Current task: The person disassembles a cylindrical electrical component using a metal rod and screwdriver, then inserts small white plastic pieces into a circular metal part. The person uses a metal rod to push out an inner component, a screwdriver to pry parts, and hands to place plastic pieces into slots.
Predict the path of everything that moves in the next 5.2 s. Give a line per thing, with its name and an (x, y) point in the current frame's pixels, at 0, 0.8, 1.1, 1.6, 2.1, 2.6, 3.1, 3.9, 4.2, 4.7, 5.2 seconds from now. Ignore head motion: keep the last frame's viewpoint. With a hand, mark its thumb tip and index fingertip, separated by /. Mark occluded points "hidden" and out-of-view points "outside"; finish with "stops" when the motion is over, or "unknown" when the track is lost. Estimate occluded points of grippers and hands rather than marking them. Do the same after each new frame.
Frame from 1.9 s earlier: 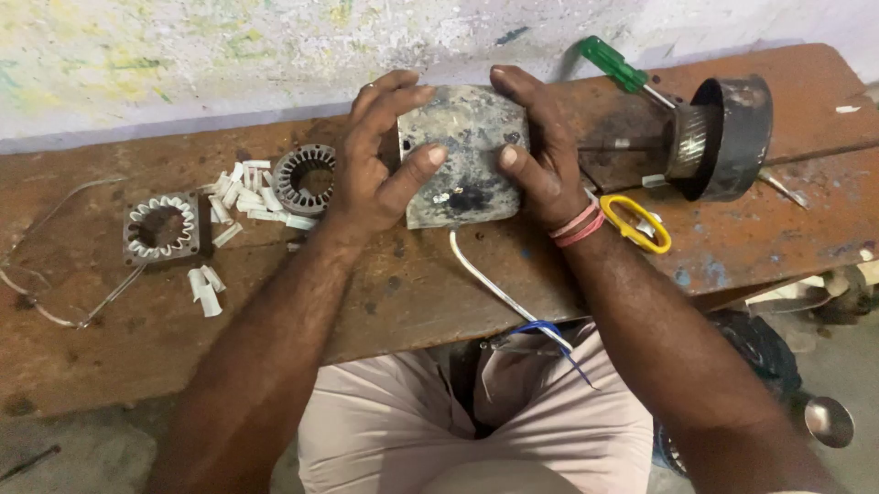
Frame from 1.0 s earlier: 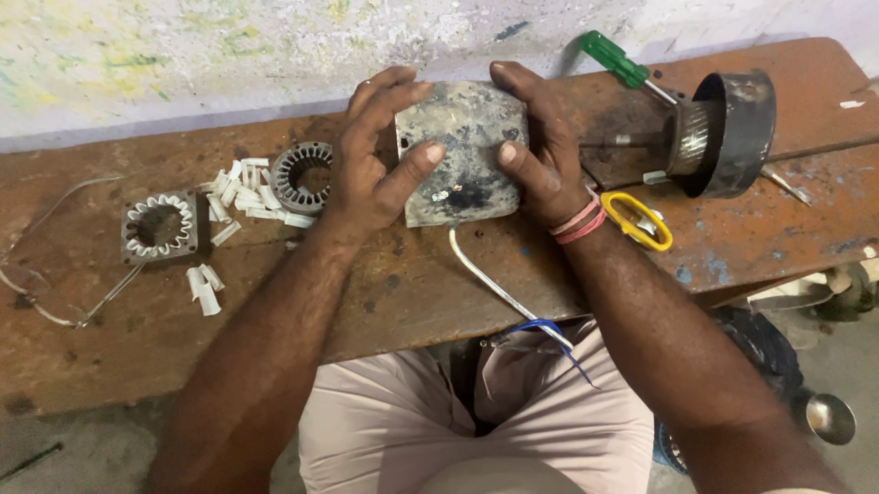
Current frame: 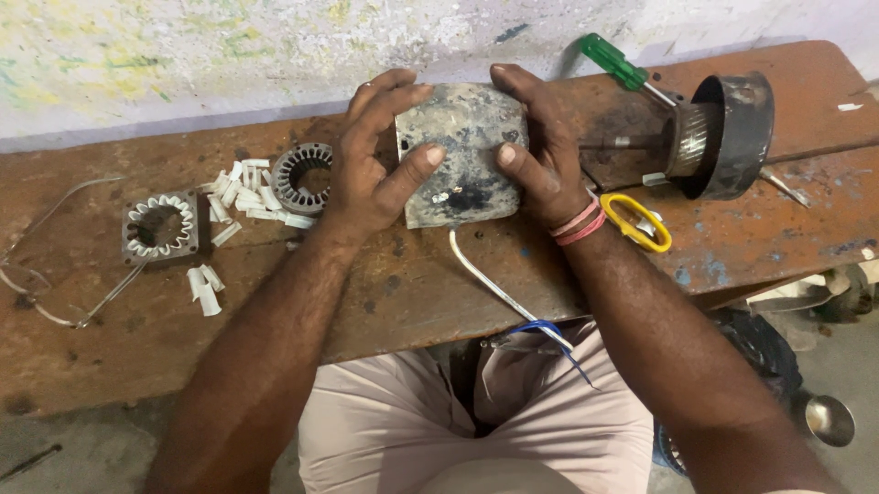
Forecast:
gray cylindrical motor housing with cable: (461, 154) (461, 154) (464, 153) (468, 153) (477, 141) (465, 136) (450, 159) (443, 156) (446, 176) stops
rotor with metal shaft and black end cap: (713, 137) (713, 137) (713, 137) (713, 137) (713, 137) (723, 138) (733, 127) (557, 113) (448, 105) (434, 124) (440, 138)
left hand: (438, 155)/(427, 92) (435, 157)/(425, 93) (371, 121)/(373, 58) (385, 123)/(400, 71) (406, 133)/(400, 92) (396, 125)/(393, 118) (392, 119)/(385, 112) (375, 118)/(398, 93) (372, 121)/(404, 93) (368, 122)/(407, 97) (370, 120)/(411, 99)
right hand: (504, 156)/(500, 74) (502, 155)/(501, 73) (511, 151)/(504, 70) (513, 149)/(509, 70) (542, 113)/(534, 66) (605, 152)/(601, 133) (619, 157)/(609, 136) unknown

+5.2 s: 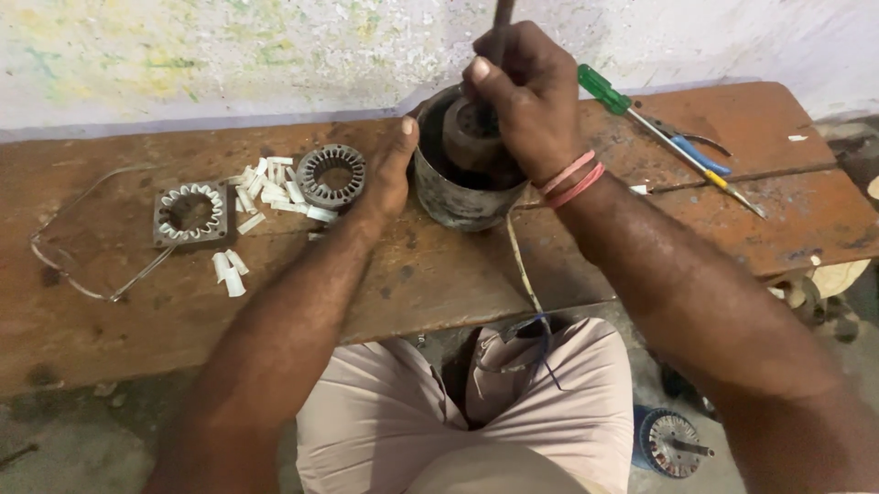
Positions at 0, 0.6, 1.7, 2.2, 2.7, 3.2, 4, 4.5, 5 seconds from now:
gray cylindrical motor housing with cable: (468, 172) (476, 169) (486, 173) (486, 174) (487, 175) (486, 175) (486, 172) (478, 177) (478, 173)
rotor with metal shaft and black end cap: (471, 137) (479, 132) (496, 137) (496, 134) (501, 130) (498, 131) (494, 131) (488, 140) (489, 131)
left hand: (405, 121)/(435, 106) (418, 108)/(409, 67) (515, 87)/(498, 80) (512, 83)/(496, 80) (516, 79)/(502, 76) (517, 86)/(497, 80) (513, 83)/(495, 79) (500, 99)/(483, 90) (500, 86)/(477, 75)
right hand: (477, 63)/(481, 55) (534, 67)/(534, 45) (553, 135)/(516, 117) (553, 136)/(518, 121) (554, 135)/(516, 116) (555, 131)/(518, 118) (553, 133)/(519, 116) (547, 133)/(514, 125) (545, 134)/(515, 119)

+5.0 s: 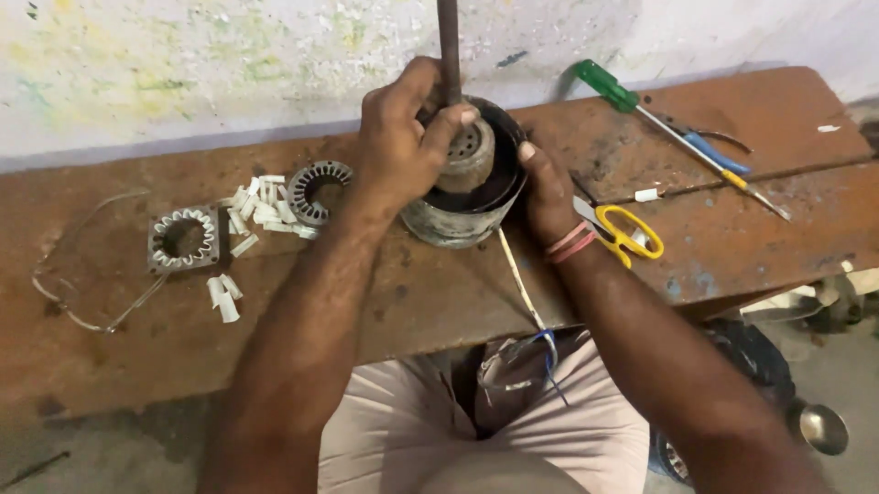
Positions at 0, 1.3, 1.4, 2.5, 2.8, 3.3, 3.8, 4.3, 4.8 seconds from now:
gray cylindrical motor housing with cable: (463, 191) (463, 195) (461, 192) (462, 192) (465, 192) (471, 209) (450, 155) (456, 162) (423, 170)
rotor with metal shaft and black end cap: (466, 152) (473, 157) (471, 154) (464, 156) (470, 154) (583, 112) (622, 84) (657, 122) (649, 178)
left hand: (471, 107)/(447, 97) (491, 131)/(479, 96) (488, 123)/(474, 99) (469, 104)/(456, 101) (463, 88)/(454, 93) outside (744, 109)/(764, 96) (731, 200)/(728, 194) (576, 142)/(566, 91)

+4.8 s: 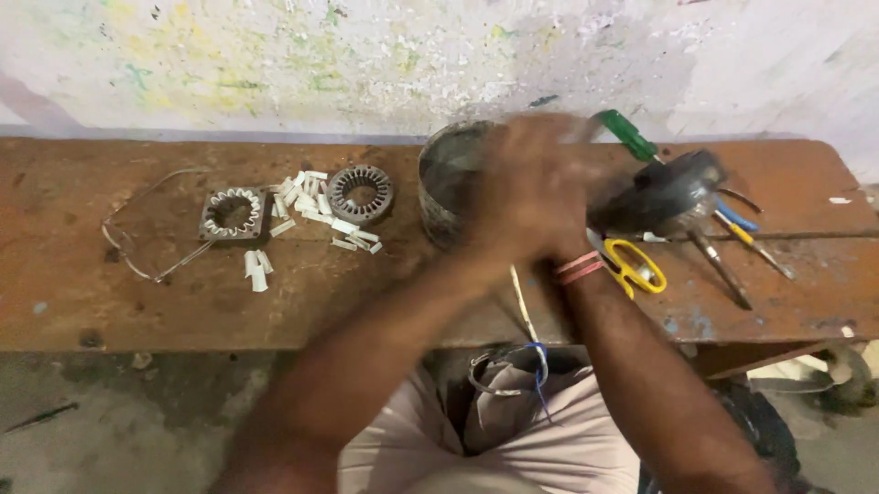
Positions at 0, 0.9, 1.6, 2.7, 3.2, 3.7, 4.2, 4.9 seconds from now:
gray cylindrical motor housing with cable: (456, 185) (459, 192) (483, 204) (503, 201) (497, 194) (510, 196) (497, 194) (496, 193)
yellow-handled scissors: (618, 261) (620, 273) (622, 286) (626, 295) (635, 291) (621, 312) (609, 313) (612, 308)
left hand: (598, 175)/(594, 129) (471, 132)/(471, 131) (482, 174)/(509, 112) (531, 189)/(540, 143) (537, 169)/(537, 128) (539, 176)/(541, 134) (525, 172)/(529, 128) (512, 172)/(518, 127)
right hand: (552, 175)/(525, 160) (535, 208)/(542, 202) (577, 200)/(562, 181) (515, 244)/(523, 244) (533, 240)/(535, 232) (517, 243)/(515, 239) (503, 250)/(502, 244) (511, 240)/(509, 240)

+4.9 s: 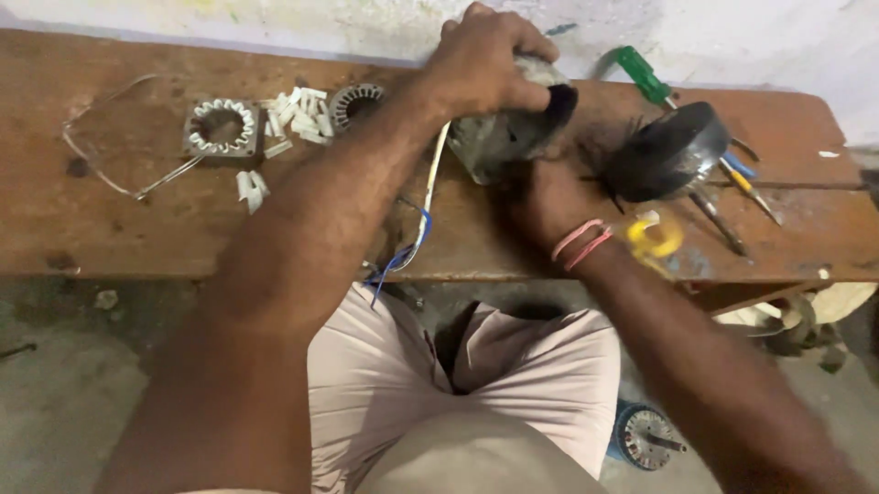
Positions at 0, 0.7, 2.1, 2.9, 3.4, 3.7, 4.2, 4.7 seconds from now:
gray cylindrical motor housing with cable: (511, 123) (503, 121) (503, 113) (503, 111) (496, 114) (479, 96) (483, 98) (488, 102)
yellow-handled scissors: (630, 233) (638, 220) (646, 219) (636, 222) (617, 234) (641, 215) (616, 217) (616, 217)
long green-handled screwdriver: (668, 99) (668, 99) (668, 99) (668, 99) (668, 99) (668, 99) (668, 99) (676, 115)
blue-handled pliers: (740, 159) (740, 159) (740, 159) (740, 159) (740, 159) (740, 159) (738, 149) (725, 118)
left hand: (531, 99)/(538, 52) (522, 95)/(522, 47) (514, 121)/(492, 45) (515, 130)/(489, 49) (505, 126)/(479, 46) (466, 86)/(442, 24) (466, 92)/(447, 28) (477, 98)/(460, 28)
right hand: (517, 179)/(514, 179) (518, 178)/(529, 174) (528, 176)/(537, 167) (520, 178)/(520, 172) (507, 194)/(510, 185) (532, 206)/(531, 179) (761, 141)/(767, 142) (738, 188)/(764, 165)

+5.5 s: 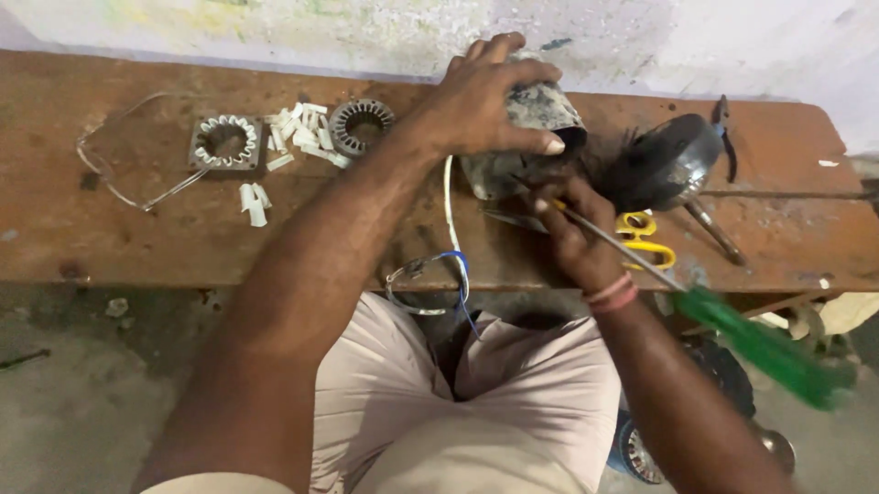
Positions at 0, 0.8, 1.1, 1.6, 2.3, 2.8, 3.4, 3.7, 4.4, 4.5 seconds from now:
gray cylindrical motor housing with cable: (522, 134) (511, 144) (513, 143) (507, 145) (513, 142) (517, 141) (511, 142) (512, 140) (510, 145) (512, 148)
long green-handled screwdriver: (673, 284) (587, 231) (568, 253) (556, 271) (548, 285) (558, 279) (540, 305) (545, 280) (530, 279) (559, 300)
left hand: (550, 157)/(551, 76) (564, 105)/(536, 71) stops
right hand: (536, 202)/(537, 194) (509, 181)/(505, 165) (509, 188)/(507, 172) (504, 186)/(500, 175) (502, 198)/(496, 179) (496, 188)/(493, 175) stops

